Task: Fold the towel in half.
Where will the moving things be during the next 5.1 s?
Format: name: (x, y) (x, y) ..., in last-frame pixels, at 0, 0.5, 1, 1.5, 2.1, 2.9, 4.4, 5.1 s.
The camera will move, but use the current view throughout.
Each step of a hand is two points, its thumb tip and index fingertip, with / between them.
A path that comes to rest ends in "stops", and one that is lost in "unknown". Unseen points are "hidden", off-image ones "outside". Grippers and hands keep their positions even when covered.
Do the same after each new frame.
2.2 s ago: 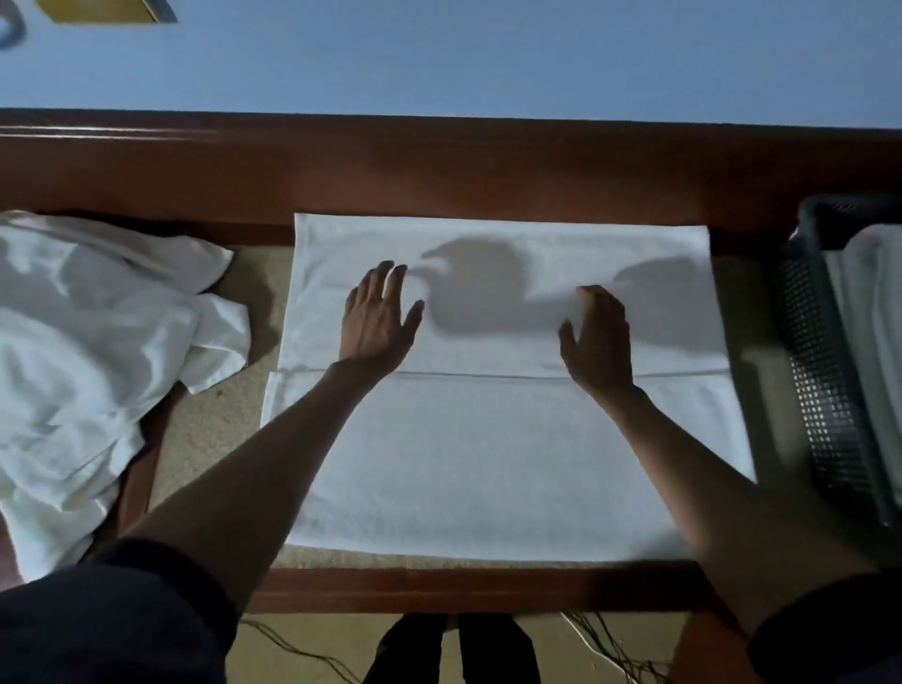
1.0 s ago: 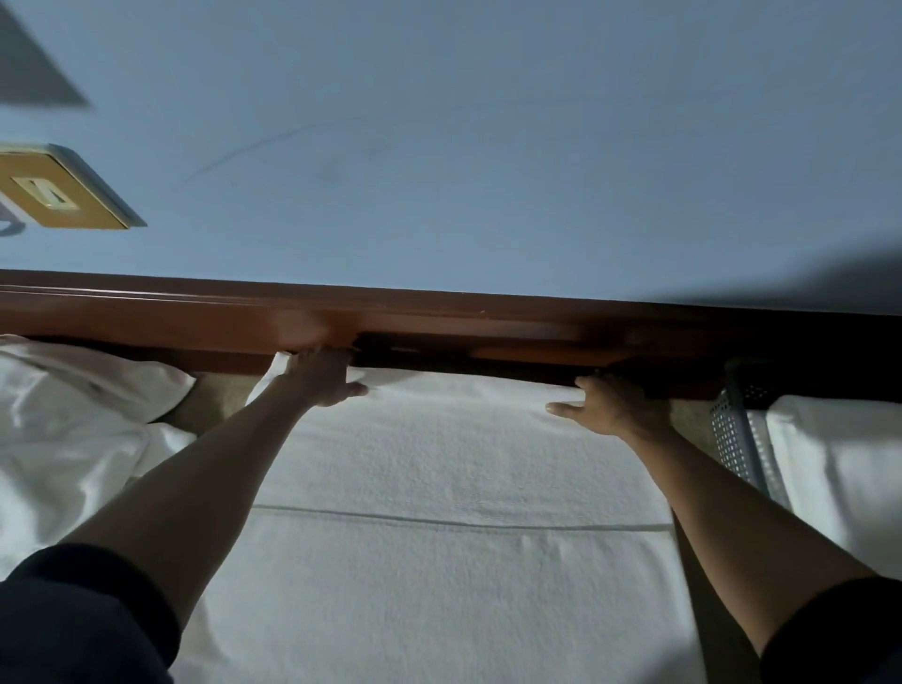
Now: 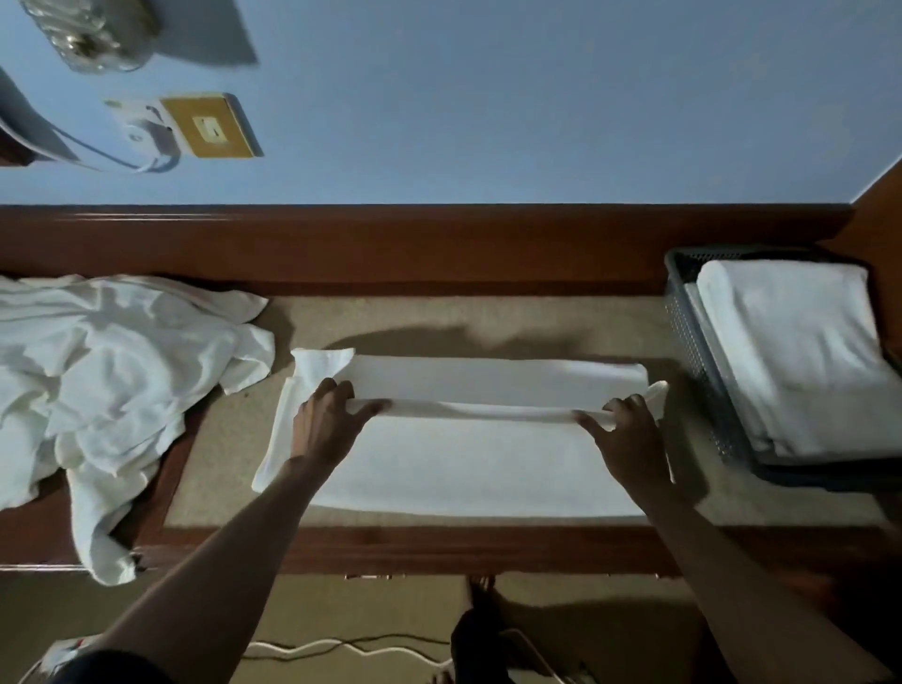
left hand: (386, 402)/(353, 410) (329, 442)/(319, 450) (309, 466)/(277, 460) (304, 490)/(279, 481) (474, 421)/(466, 402) (528, 400)/(518, 372) (460, 404)/(443, 373) (337, 415)/(319, 385)
right hand: (579, 421)/(605, 428) (596, 464)/(605, 474) (609, 482)/(621, 477) (615, 506)/(628, 497) (648, 418)/(662, 419) (573, 396)/(579, 373) (558, 402)/(576, 381) (415, 420)/(427, 390)

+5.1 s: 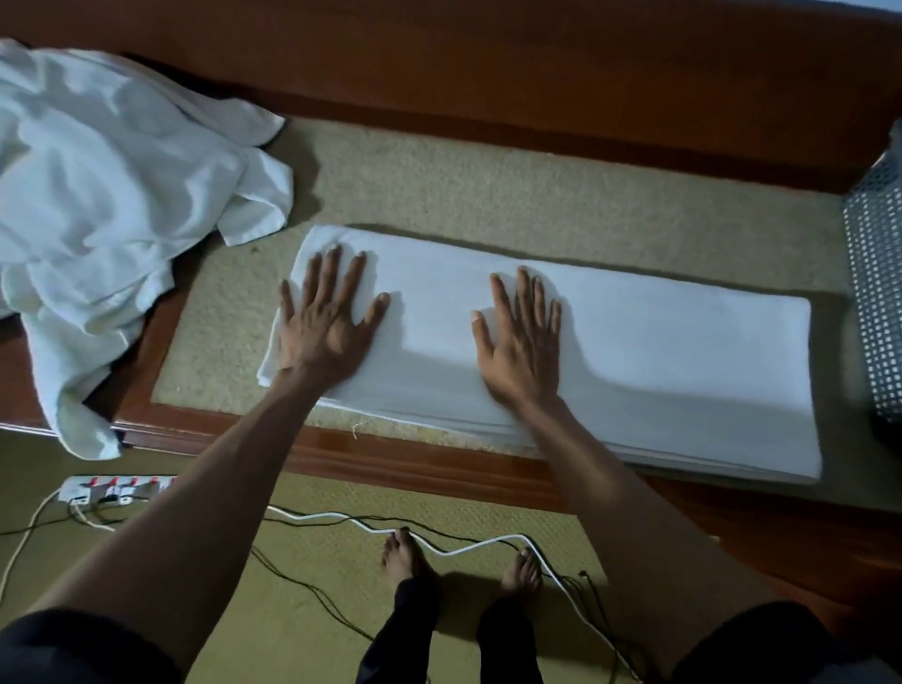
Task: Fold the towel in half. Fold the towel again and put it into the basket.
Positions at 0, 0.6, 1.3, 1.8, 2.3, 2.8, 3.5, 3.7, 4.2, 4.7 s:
white towel with gold hotel lettering: (550, 355) (550, 355) (546, 357) (595, 366) (734, 371) (702, 379) (699, 376) (693, 373) (601, 307) (592, 266)
left hand: (378, 296)/(355, 251) (339, 261)/(320, 223) (336, 287)/(311, 302) (402, 275)/(388, 278) (857, 323)/(777, 276) (799, 372)/(807, 373) (655, 366)/(612, 390) (657, 408)/(621, 413) (562, 243)/(517, 227) (580, 165)/(572, 129)
right hand: (482, 317)/(502, 279) (486, 314)/(503, 277) (483, 315)/(503, 279) (556, 348)/(557, 315) (849, 379)/(824, 386) (808, 394)/(811, 387) (815, 359)/(832, 335) (765, 327)/(767, 304) (687, 232)/(686, 209) (615, 175)/(623, 156)

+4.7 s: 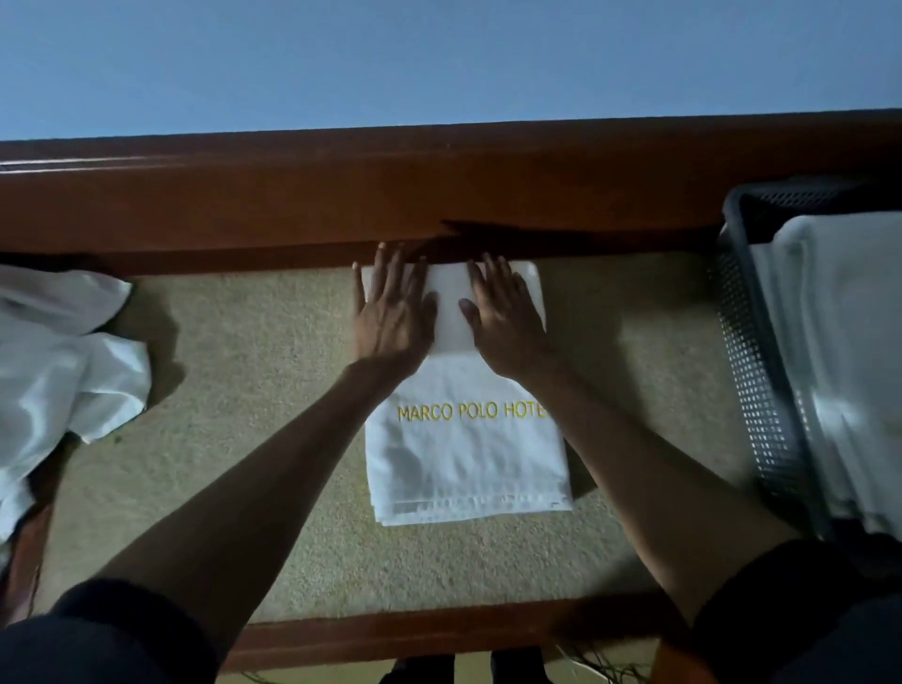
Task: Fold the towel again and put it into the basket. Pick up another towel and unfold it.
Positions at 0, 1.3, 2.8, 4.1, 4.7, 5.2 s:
white towel with gold hotel lettering: (462, 395) (462, 395) outside outside (891, 342) (891, 342)
left hand: (428, 296)/(416, 257) (424, 511)/(420, 466) outside outside/(846, 217) outside (463, 682)/(462, 611)
right hand: (466, 298)/(476, 268) (544, 491)/(539, 450) outside outside outside (583, 481)/(570, 449)

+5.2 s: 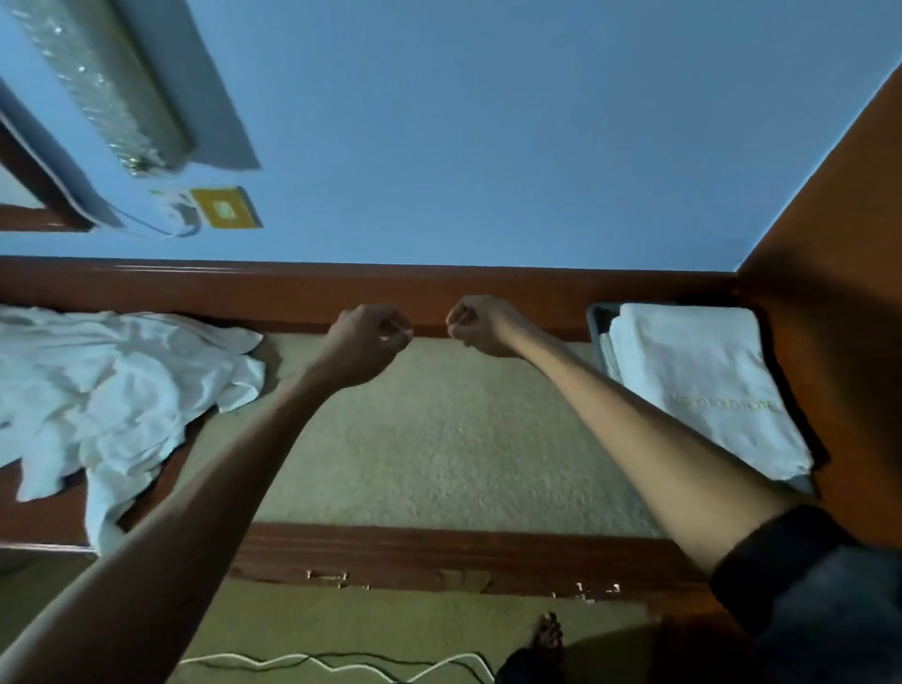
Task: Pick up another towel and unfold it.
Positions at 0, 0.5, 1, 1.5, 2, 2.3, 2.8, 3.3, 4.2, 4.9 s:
crumpled white towel: (120, 395) (120, 395) (120, 395) (120, 395) (120, 395) (120, 409) (66, 388) (63, 359) (317, 366) (355, 331)
left hand: (409, 331)/(411, 330) (42, 449)/(52, 425) outside outside outside outside outside outside (195, 155)/(221, 190) (324, 133)/(315, 153)
right hand: (448, 328)/(447, 325) (145, 429)/(151, 417) outside/(13, 415) (6, 387)/(39, 388) outside/(34, 355) outside/(47, 366) outside (30, 226)/(52, 237) (377, 211)/(411, 224) (349, 133)/(363, 160)

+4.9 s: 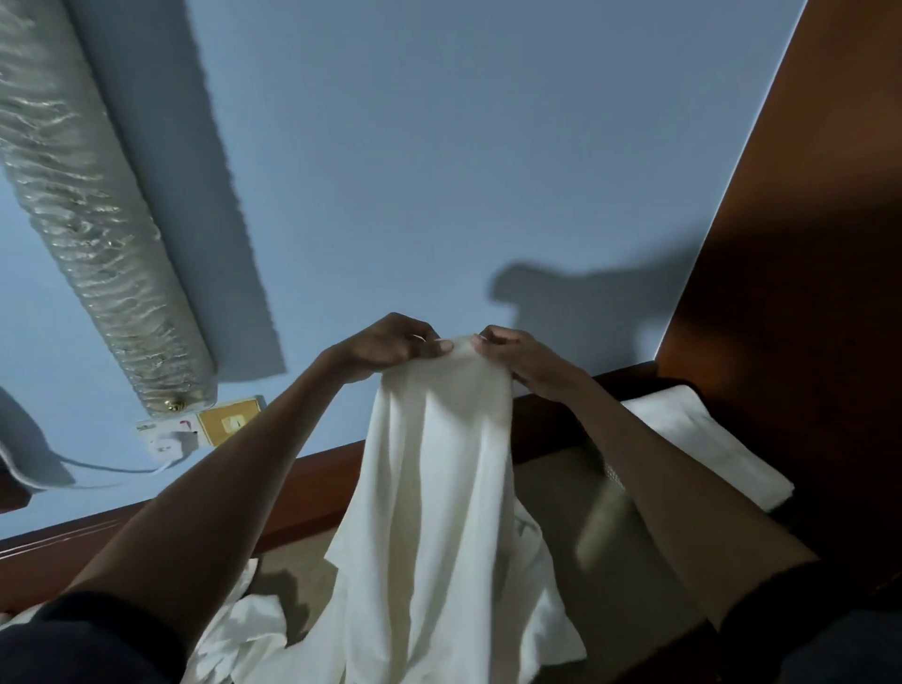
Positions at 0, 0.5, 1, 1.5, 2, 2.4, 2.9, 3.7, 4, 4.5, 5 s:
crumpled white towel: (440, 515) (434, 479) (468, 443) (465, 453) (464, 435) (450, 425) (464, 467) (469, 429) (465, 433) (449, 420) (459, 420)
left hand: (452, 346)/(439, 362) (458, 293)/(451, 309) (461, 293)/(454, 312) (460, 280)/(447, 302) (354, 298)/(347, 318) (325, 262)/(326, 279) (449, 239)/(458, 233) (451, 189)/(456, 179) (407, 219)/(410, 222) (351, 222)/(360, 231) (423, 230)/(418, 247)
right hand: (471, 341)/(487, 359) (466, 334)/(458, 325) (502, 239)/(508, 257) (486, 283)/(477, 298) (502, 239)/(501, 252) (508, 227)/(519, 250) (440, 305)/(448, 313) (462, 235)/(444, 225) (452, 244)/(473, 259) (471, 239)/(482, 258) (479, 245)/(478, 264)

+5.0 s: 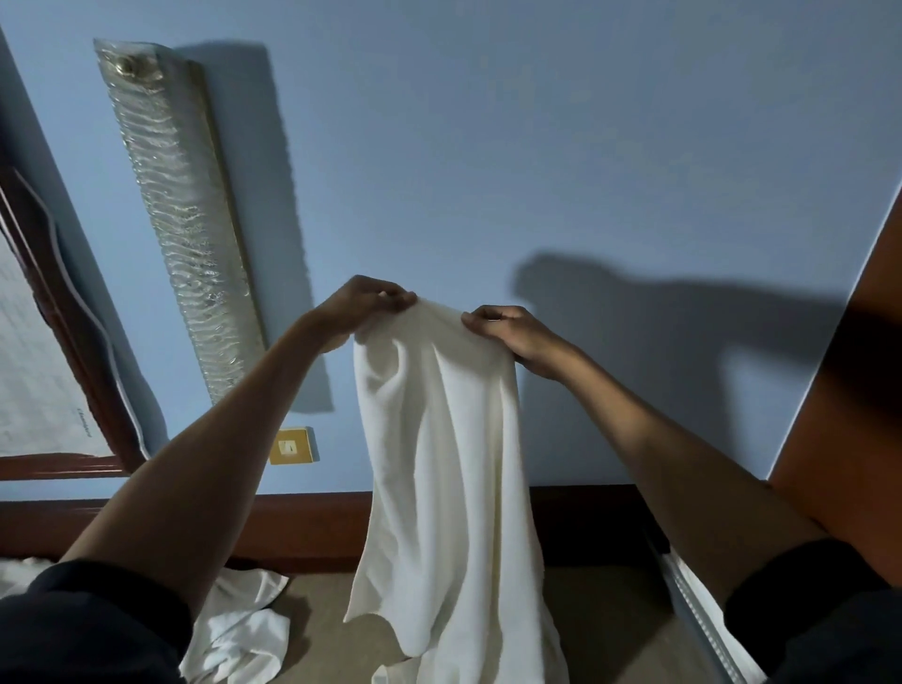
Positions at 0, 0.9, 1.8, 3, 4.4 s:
crumpled white towel: (444, 487) (430, 468) (438, 468) (466, 463) (462, 479)
left hand: (413, 301)/(409, 315) (384, 276)/(380, 288) (445, 284)/(432, 307) (390, 270)/(387, 290) (447, 345)/(437, 355)
right hand: (461, 318)/(464, 335) (447, 318)/(446, 345) (449, 343)/(440, 337) (482, 307)/(486, 330) (454, 325)/(466, 339)

